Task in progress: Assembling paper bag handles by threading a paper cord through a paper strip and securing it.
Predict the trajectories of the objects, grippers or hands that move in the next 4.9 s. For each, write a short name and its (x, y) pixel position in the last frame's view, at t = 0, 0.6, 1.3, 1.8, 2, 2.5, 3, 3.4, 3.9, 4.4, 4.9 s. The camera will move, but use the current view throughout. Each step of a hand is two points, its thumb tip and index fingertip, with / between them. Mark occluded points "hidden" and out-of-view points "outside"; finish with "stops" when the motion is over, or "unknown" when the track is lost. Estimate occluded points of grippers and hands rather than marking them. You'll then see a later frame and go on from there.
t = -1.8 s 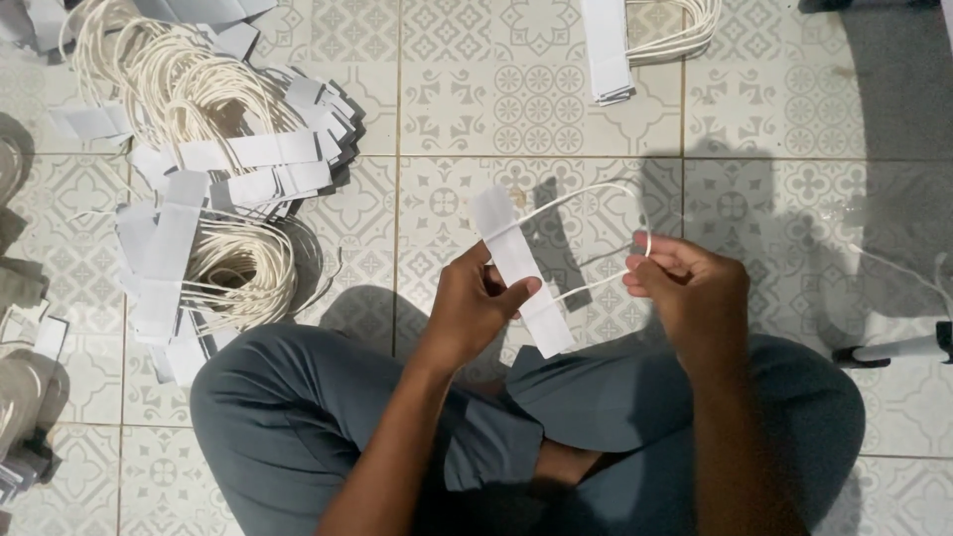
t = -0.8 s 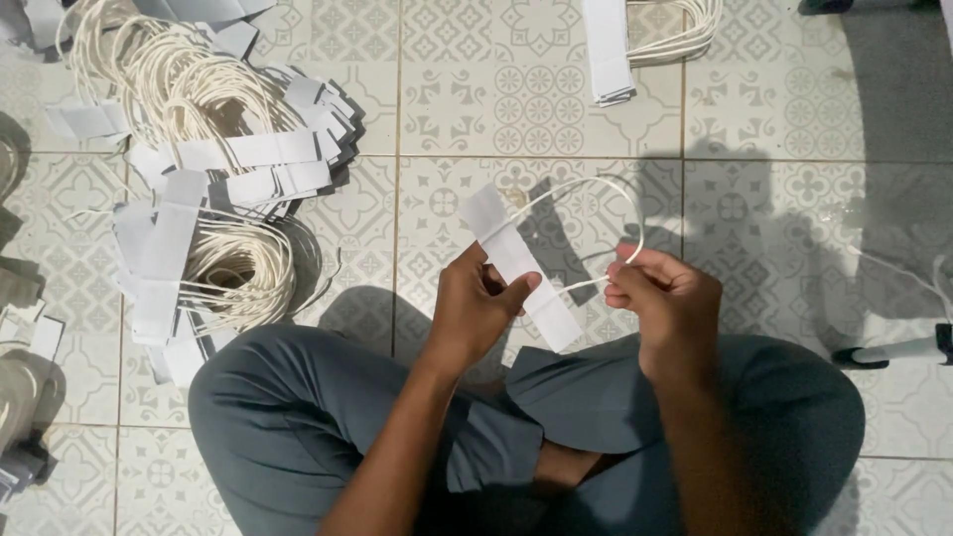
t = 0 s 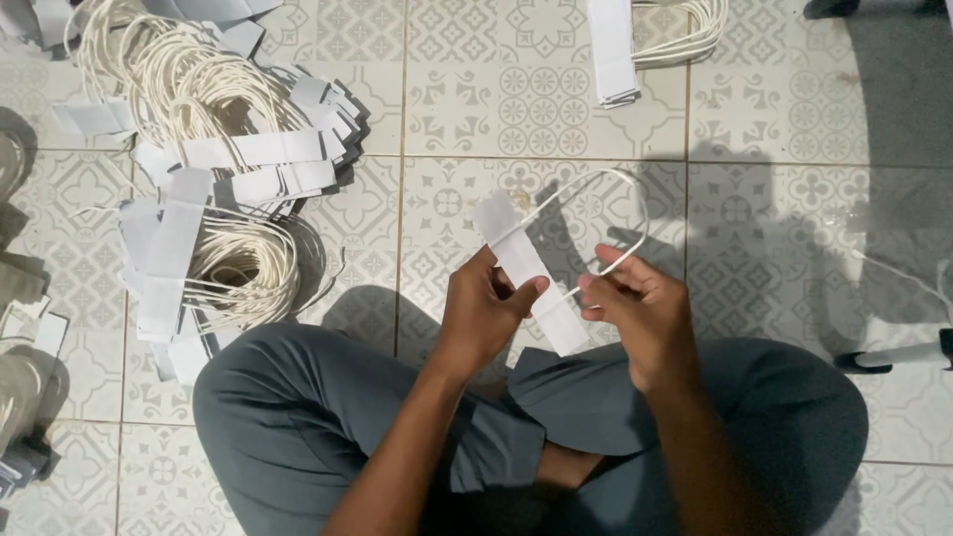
white paper strip handle with cord loop: (533, 274) (532, 275) (532, 274) (534, 276) (533, 274) (527, 274) (530, 284) (530, 294) (526, 307) (516, 322) (519, 341)
left hand: (540, 281)/(527, 272) (543, 281)/(529, 272) (542, 282)/(526, 273) (542, 284)/(526, 273) (542, 283)/(526, 272) (536, 280)/(521, 271) (541, 292)/(533, 281) (540, 303)/(533, 289) (520, 257)/(527, 283) (527, 271)/(509, 311) (540, 286)/(510, 326)
right hand: (584, 283)/(600, 255) (567, 298)/(590, 257) (582, 285)/(597, 255) (559, 297)/(580, 259) (558, 294)/(577, 259) (589, 283)/(602, 254) (613, 274)/(620, 254) (632, 278)/(640, 261) (639, 287)/(645, 274) (626, 293)/(628, 280) (596, 302)/(591, 299)

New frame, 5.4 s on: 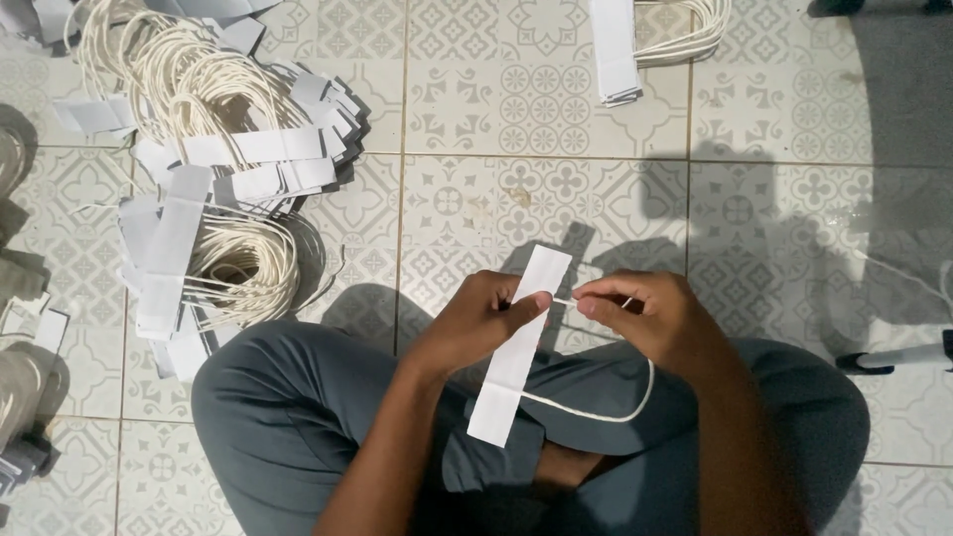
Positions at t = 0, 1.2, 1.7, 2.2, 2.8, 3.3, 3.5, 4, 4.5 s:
white paper strip handle with cord loop: (520, 345) (514, 315) (518, 303) (530, 291) (537, 289) stops
left hand: (543, 297)/(512, 334) (527, 261)/(500, 310) (520, 251)/(506, 301) (512, 245)/(528, 279) (516, 252)/(534, 271) (562, 296)/(533, 247) (559, 294)/(532, 235) (557, 298)/(525, 242) (556, 297)/(525, 241)
right hand: (581, 309)/(577, 308) (645, 292)/(642, 285) (640, 298)/(642, 287) (636, 282)/(638, 269) (620, 290)/(624, 271) (618, 293)/(631, 266) (606, 290)/(630, 267) (633, 277)/(633, 256) (648, 274)/(648, 251)

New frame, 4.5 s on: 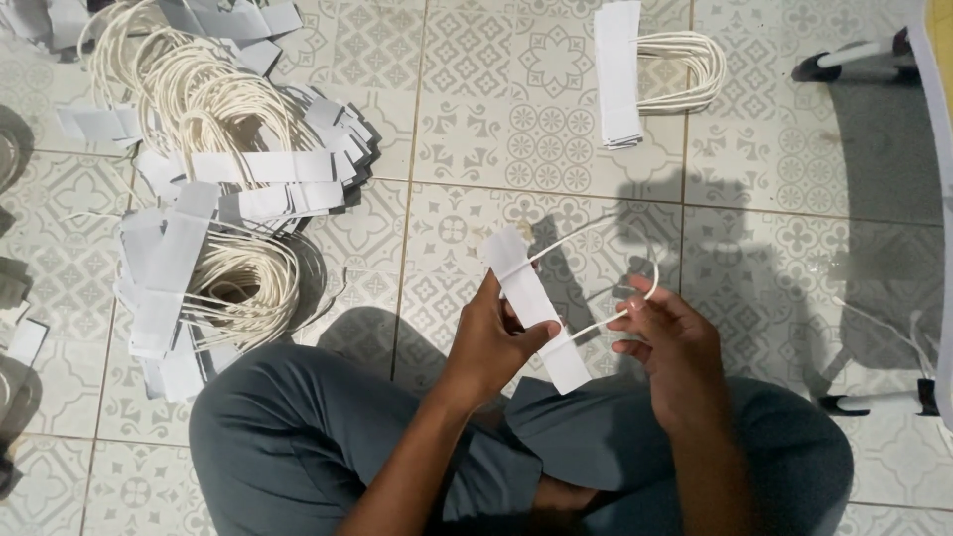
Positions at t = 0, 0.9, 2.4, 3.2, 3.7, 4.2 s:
white paper strip handle with cord loop: (538, 311) (538, 310) (604, 51) (604, 70) (580, 61) (580, 61)
left hand: (555, 324)/(525, 268) (550, 332)/(534, 272) (542, 294)/(544, 278) (546, 303)/(549, 293) (551, 305)/(553, 293) (516, 300)/(520, 279)
right hand: (639, 305)/(637, 283) (582, 334)/(577, 308) (629, 114)/(626, 105) (633, 126)/(634, 118) (615, 129)/(630, 115) (620, 186)/(621, 194)

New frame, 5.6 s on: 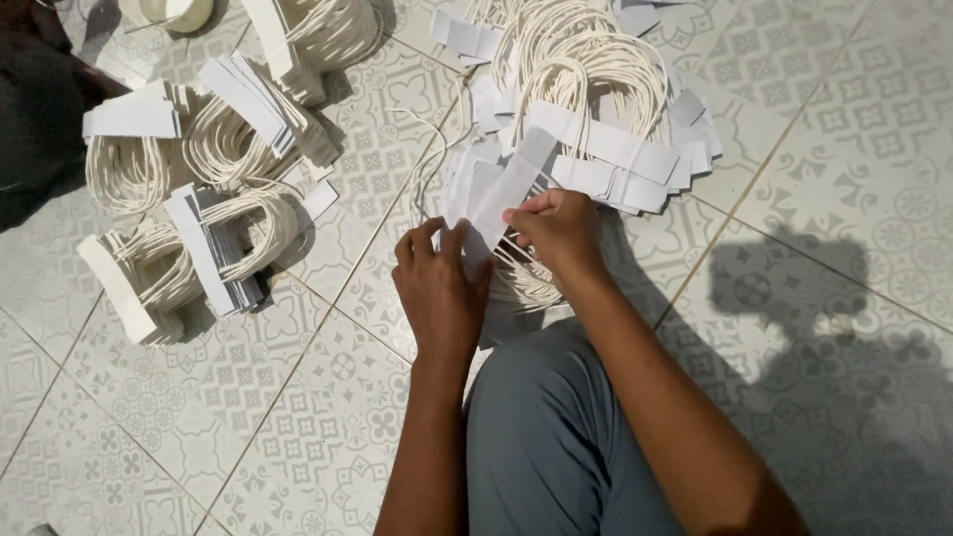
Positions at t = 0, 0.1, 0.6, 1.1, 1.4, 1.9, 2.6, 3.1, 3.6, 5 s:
white paper strip handle with cord loop: (509, 194) (508, 195) (504, 197) (504, 198) (510, 193) (637, 179) (886, 404) (882, 473) (858, 470) (874, 497)
left hand: (490, 266)/(463, 229) (490, 264)/(464, 229) (485, 256)/(470, 232) (486, 265)/(467, 227) (495, 272)/(478, 232) (497, 270)/(480, 248) (930, 452)/(864, 368) (926, 455)/(917, 436) (909, 440)/(890, 442) (934, 461)/(912, 479)
right hand: (511, 219)/(520, 218) (510, 217)/(521, 221) (494, 207)/(517, 226) (486, 197)/(518, 236) (497, 197)/(524, 237) (609, 195)/(622, 201) (827, 457)/(922, 390) outside outside outside

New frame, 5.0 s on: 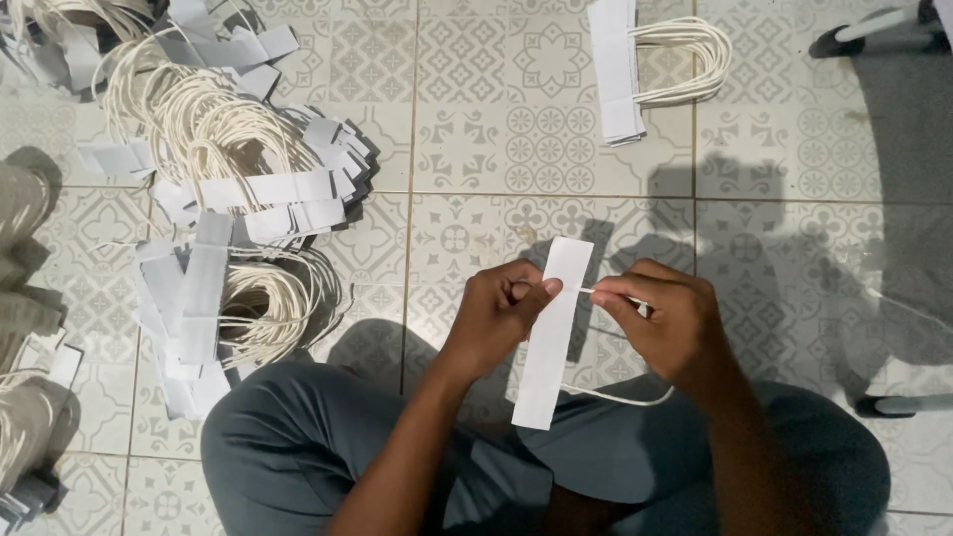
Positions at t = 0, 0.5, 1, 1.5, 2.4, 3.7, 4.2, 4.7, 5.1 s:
white paper strip handle with cord loop: (552, 332) (549, 283) (536, 305) (540, 324) (534, 311) (548, 327) (556, 321) (550, 307) (545, 302)
left hand: (551, 285)/(551, 305) (545, 280)/(554, 289) (552, 276)/(553, 298) (542, 277)/(547, 310) (528, 268)/(540, 300) (553, 284)/(558, 321) (550, 283)/(562, 313) (543, 275)/(557, 283) (538, 272)/(551, 278)
right hand: (598, 295)/(592, 293) (644, 277)/(637, 271) (629, 291)/(624, 290) (617, 299)/(610, 293) (623, 284)/(622, 277) (604, 303)/(596, 300) (596, 291)/(591, 292) (646, 283)/(647, 280) (674, 282)/(667, 281)

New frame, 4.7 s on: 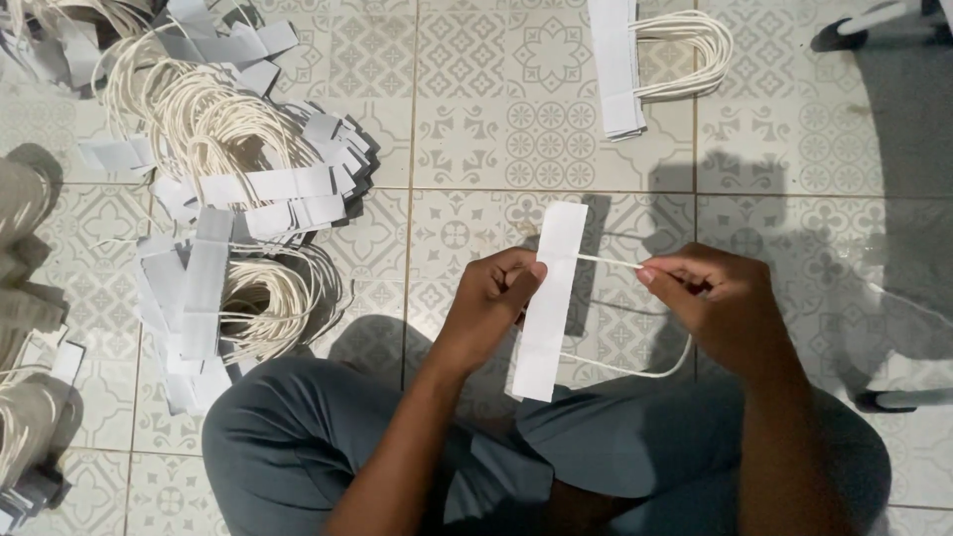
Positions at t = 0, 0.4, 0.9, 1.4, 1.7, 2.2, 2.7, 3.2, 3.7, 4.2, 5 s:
white paper strip handle with cord loop: (549, 302) (544, 297) (536, 293) (530, 312) (537, 325) (543, 330) (542, 330) (543, 330) (526, 310) (519, 299) (526, 280)
left hand: (541, 270)/(556, 278) (536, 267)/(550, 273) (531, 263)/(541, 272) (548, 269)/(554, 282) (554, 283)/(558, 299) (564, 287)/(567, 307) (564, 287)/(569, 307) (565, 285)/(570, 307) (540, 266)/(551, 284) (525, 256)/(533, 274) (532, 262)/(522, 296)
right hand: (645, 277)/(647, 274) (674, 276)/(667, 275) (675, 277)/(661, 268) (636, 291)/(622, 287) (602, 302)/(591, 299) (591, 309)/(584, 305) (589, 304)/(576, 304) (593, 294)/(579, 293) (614, 291)/(603, 284) (632, 286)/(623, 281) (646, 270)/(654, 268)

